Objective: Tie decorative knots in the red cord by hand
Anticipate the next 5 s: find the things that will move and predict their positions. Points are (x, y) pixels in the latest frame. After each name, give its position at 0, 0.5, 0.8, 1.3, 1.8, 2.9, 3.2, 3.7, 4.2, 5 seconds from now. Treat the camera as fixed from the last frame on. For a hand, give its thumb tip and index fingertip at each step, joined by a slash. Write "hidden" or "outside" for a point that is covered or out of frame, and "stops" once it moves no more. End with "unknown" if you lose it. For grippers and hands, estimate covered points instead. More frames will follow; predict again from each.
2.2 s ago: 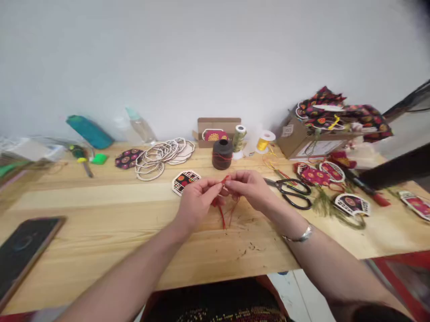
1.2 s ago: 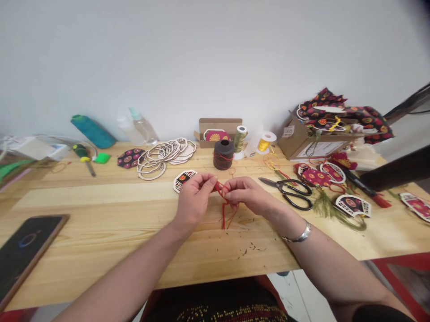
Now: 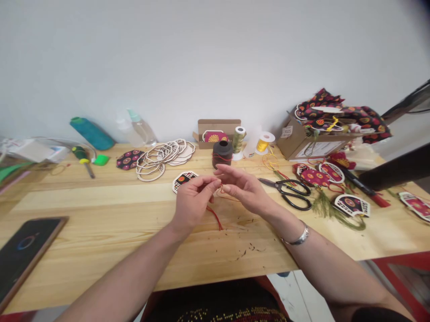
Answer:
red cord: (218, 191) (218, 188) (219, 188) (221, 186) stops
left hand: (220, 182)/(220, 183) (217, 179)/(220, 176) (219, 181)/(217, 175) (224, 183)/(225, 184) (222, 181)/(223, 185) stops
right hand: (223, 189)/(217, 168) (219, 185)/(215, 184) (220, 183)/(219, 182) (223, 180)/(224, 183) (224, 178)/(224, 182) (223, 181)/(224, 186) stops

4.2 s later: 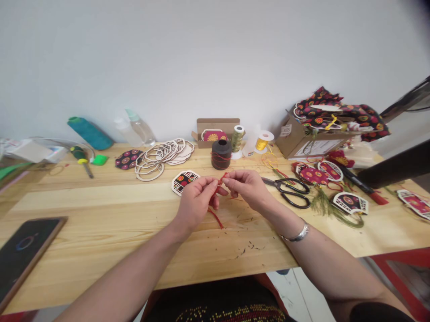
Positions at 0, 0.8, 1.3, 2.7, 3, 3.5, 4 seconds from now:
red cord: (220, 182) (221, 183) (221, 182) (222, 183) (224, 183) (228, 184) (233, 189)
left hand: (222, 181)/(223, 185) (223, 182)/(224, 186) (222, 180)/(222, 186) (223, 183)/(223, 186) (225, 187)/(227, 189) (231, 196)/(235, 195) (235, 208)/(234, 220)
right hand: (223, 180)/(223, 185) (222, 182)/(223, 185) (221, 181)/(223, 184) (221, 181)/(225, 184) (222, 180)/(225, 182) (230, 174)/(231, 179) (238, 165)/(239, 172)

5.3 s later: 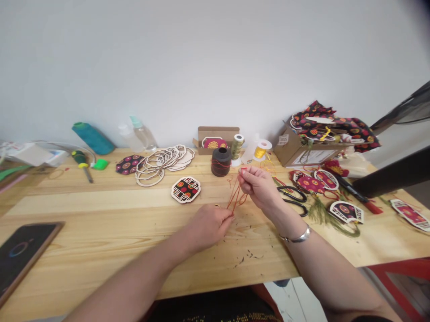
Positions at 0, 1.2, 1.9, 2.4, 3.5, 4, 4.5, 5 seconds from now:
red cord: (236, 193) (222, 211) (217, 209) (218, 209) (219, 210) (219, 210) (210, 201) (211, 196)
left hand: (234, 217)/(232, 228) (219, 186)/(223, 191) (219, 191)/(223, 187) (219, 192)/(223, 188) (221, 191)/(224, 195) (223, 194)/(224, 198) (213, 185)/(216, 191) (212, 184)/(212, 193)
right hand: (240, 171)/(244, 176) (216, 190)/(218, 192) (219, 189)/(222, 193) (219, 189)/(223, 191) (220, 187)/(223, 192) (221, 189)/(222, 194) (225, 187)/(224, 191) (212, 222)/(212, 225)

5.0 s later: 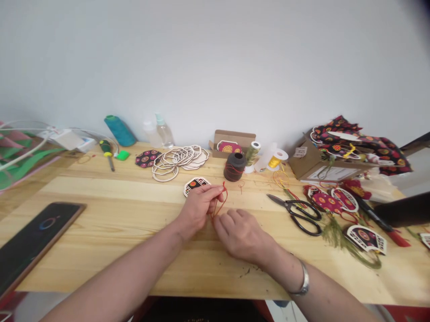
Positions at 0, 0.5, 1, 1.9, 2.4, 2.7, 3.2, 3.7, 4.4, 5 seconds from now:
red cord: (223, 199) (219, 211) (224, 217) (224, 218) (226, 213) (237, 200) (234, 188) (234, 207) (234, 214) (232, 208)
left hand: (226, 188)/(224, 197) (230, 191)/(231, 195) (233, 195)/(226, 209) (233, 196)/(232, 205) (234, 194)/(236, 194) (239, 207)/(241, 211) (232, 206)/(234, 208) (236, 197)/(242, 192) (238, 200)/(238, 204) (230, 191)/(232, 194)
right hand: (222, 226)/(220, 229) (238, 187)/(232, 187) (232, 193)/(232, 195) (232, 194)/(234, 195) (238, 190)/(238, 194) (241, 185)/(241, 193) (243, 185)/(245, 192) (234, 193)/(236, 200) stops

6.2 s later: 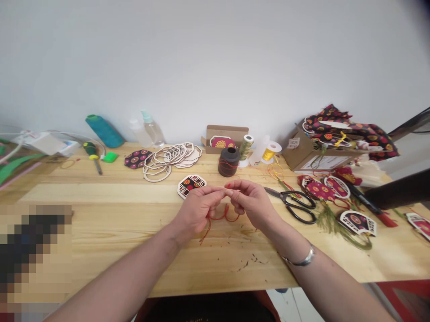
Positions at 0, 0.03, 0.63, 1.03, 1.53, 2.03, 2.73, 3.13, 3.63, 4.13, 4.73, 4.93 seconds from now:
red cord: (226, 212) (226, 212) (227, 212) (227, 211) (227, 211) (232, 189) (229, 204) (230, 216) (233, 216) (232, 206) (224, 191) (216, 209)
left hand: (228, 191)/(230, 192) (228, 191)/(231, 193) (235, 195)/(236, 194) (230, 191)/(230, 192) (231, 193)/(232, 197) (228, 193)/(227, 198) (221, 189)/(222, 197) (231, 193)/(235, 194) (231, 196)/(233, 198) (224, 188)/(226, 190) (220, 185)/(219, 194) (223, 186)/(222, 190)
right hand: (226, 191)/(227, 189) (226, 190)/(228, 190) (230, 188)/(234, 192) (229, 188)/(227, 191) (229, 189)/(231, 192) (240, 181)/(238, 184) (233, 185)/(236, 191) (228, 190)/(230, 193) (229, 189)/(233, 193) (233, 186)/(229, 191) (220, 218)/(219, 222) (227, 205)/(221, 205)

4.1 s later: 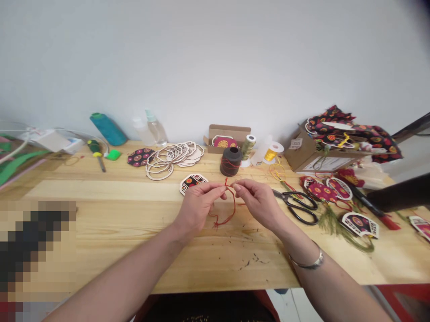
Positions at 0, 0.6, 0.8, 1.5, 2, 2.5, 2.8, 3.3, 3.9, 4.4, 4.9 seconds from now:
red cord: (233, 205) (226, 190) (217, 208) (228, 215) (229, 216) (229, 215) (228, 213) (228, 204) (234, 194) (230, 209) (231, 210)
left hand: (226, 187)/(228, 189) (222, 184)/(221, 193) (225, 185)/(224, 189) (233, 193)/(235, 196) (233, 195)/(235, 200) (230, 192)/(230, 197) (231, 192)/(230, 200) (233, 193)/(231, 198) (236, 206)/(238, 209) (230, 192)/(235, 184) (234, 193)/(235, 196)
right hand: (235, 185)/(230, 191) (221, 217)/(220, 221) (229, 204)/(223, 204) (232, 186)/(233, 190) (232, 185)/(234, 190) (228, 191)/(226, 191) (228, 190)/(232, 194) (237, 184)/(235, 187) (237, 182)/(241, 191) (231, 187)/(234, 194) (230, 190)/(233, 192)

